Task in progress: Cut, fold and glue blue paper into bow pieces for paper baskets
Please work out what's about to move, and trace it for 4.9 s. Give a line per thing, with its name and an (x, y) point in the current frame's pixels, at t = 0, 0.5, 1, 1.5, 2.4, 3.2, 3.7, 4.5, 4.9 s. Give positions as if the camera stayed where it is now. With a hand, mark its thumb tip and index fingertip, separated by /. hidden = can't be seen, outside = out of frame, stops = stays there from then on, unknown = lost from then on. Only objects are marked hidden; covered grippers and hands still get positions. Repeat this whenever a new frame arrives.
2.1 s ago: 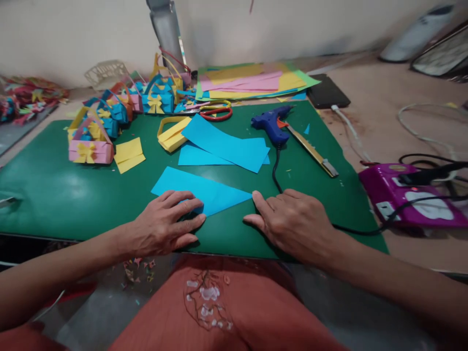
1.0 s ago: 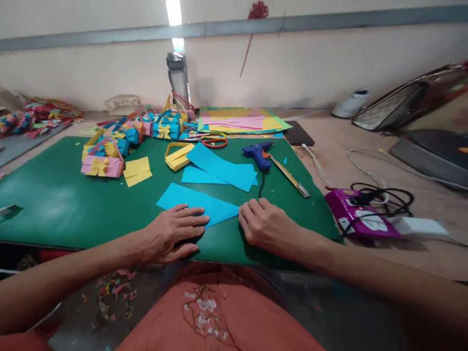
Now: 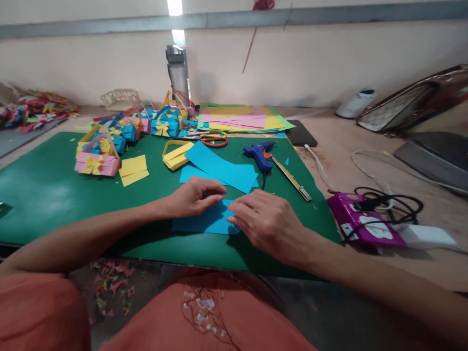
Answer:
folded blue paper strip: (211, 218) (218, 212) (226, 183) (236, 148) (220, 184) (229, 192) (228, 189) (231, 192) (227, 190)
left hand: (224, 199)/(227, 199) (220, 191)/(223, 193) (218, 214)/(238, 209) (217, 207)/(220, 176) (214, 191)/(216, 196) (227, 209)/(229, 204) (219, 206)/(222, 211) (217, 216)/(216, 218) (219, 214)/(219, 213)
right hand: (231, 211)/(235, 210) (243, 227)/(245, 232) (250, 197)/(249, 206) (250, 174)/(257, 179) (235, 194)/(237, 186) (236, 207)/(235, 210) (244, 196)/(239, 200) (230, 215)/(233, 222) (230, 215)/(229, 219)

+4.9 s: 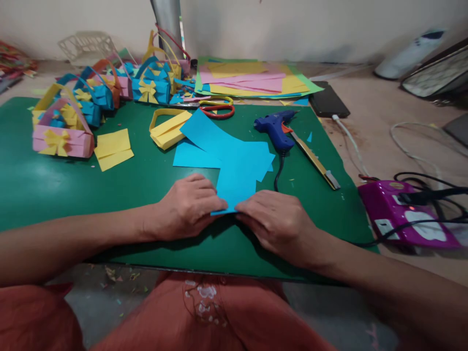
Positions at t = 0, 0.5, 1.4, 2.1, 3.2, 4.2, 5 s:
left hand: (225, 210)/(225, 208) (224, 193)/(234, 154) (223, 187)/(230, 161) (224, 193)/(230, 173) (225, 193)/(233, 175) (225, 203)/(244, 168) (222, 202)/(239, 196)
right hand: (240, 211)/(236, 214) (236, 194)/(229, 173) (238, 193)/(230, 172) (239, 196)/(231, 179) stops

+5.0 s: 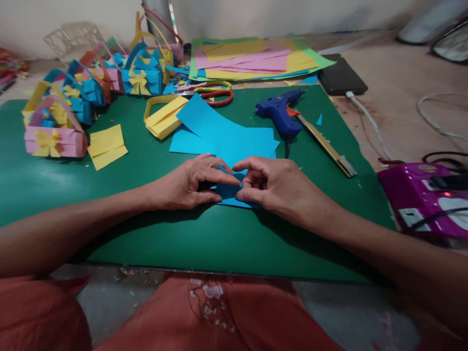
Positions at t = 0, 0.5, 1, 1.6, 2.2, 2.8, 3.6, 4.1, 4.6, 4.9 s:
right hand: (239, 190)/(229, 174) (240, 191)/(229, 177) (239, 190)/(229, 175) (239, 190)/(230, 182) (239, 190)/(234, 189) (240, 190)/(234, 190) (237, 190)/(234, 190) (235, 188)/(233, 187) (237, 189)/(232, 186) (241, 187)/(233, 183)

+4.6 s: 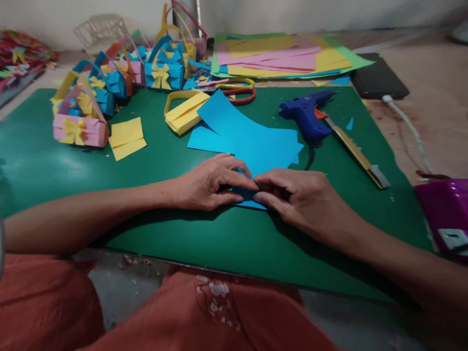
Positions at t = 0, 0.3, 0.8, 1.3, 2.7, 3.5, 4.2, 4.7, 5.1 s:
folded blue paper strip: (254, 173) (254, 171) (258, 172) (255, 172) (256, 172) (258, 174) (258, 172) (260, 170) (265, 175)
left hand: (243, 197)/(257, 193) (244, 197)/(257, 192) (245, 197)/(256, 194) (244, 196)/(256, 191) (242, 196)/(261, 185) (249, 237)/(258, 209) (250, 221)/(257, 209) (249, 209)/(258, 199) (245, 190)/(260, 167)
right hand: (255, 191)/(250, 188) (260, 189)/(251, 185) (267, 193)/(255, 184) (262, 193)/(253, 177) (260, 193)/(265, 205) (260, 197)/(269, 200) (256, 195)/(254, 189) (259, 190)/(253, 190) (258, 201)/(270, 213)

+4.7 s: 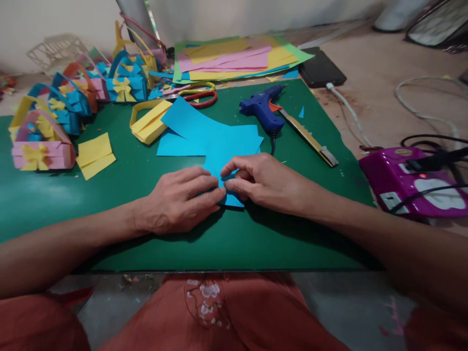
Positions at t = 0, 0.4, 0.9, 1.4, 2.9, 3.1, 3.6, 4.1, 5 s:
left hand: (218, 204)/(223, 193) (214, 187)/(223, 163) (214, 190)/(225, 174) (215, 190)/(223, 178) (213, 190)/(218, 189) stops
right hand: (226, 184)/(222, 185) (225, 195)/(238, 205) (229, 201)/(241, 210) (232, 196)/(246, 207) (222, 200)/(232, 203) stops

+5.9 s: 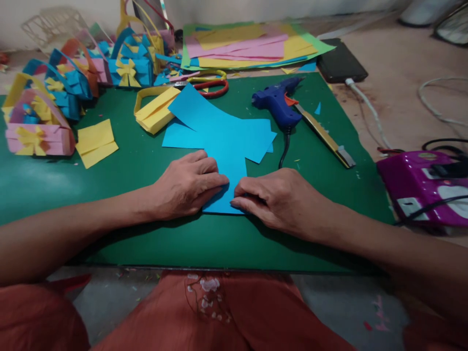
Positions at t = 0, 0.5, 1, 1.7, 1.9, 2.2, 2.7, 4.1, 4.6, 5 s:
left hand: (223, 186)/(226, 184) (223, 186)/(226, 184) (223, 186)/(226, 184) (223, 186)/(224, 185) (223, 186)/(224, 184) (223, 187)/(223, 184) (224, 186)/(224, 185) (224, 188)/(232, 170) (219, 182)/(229, 173) (216, 178)/(226, 162)

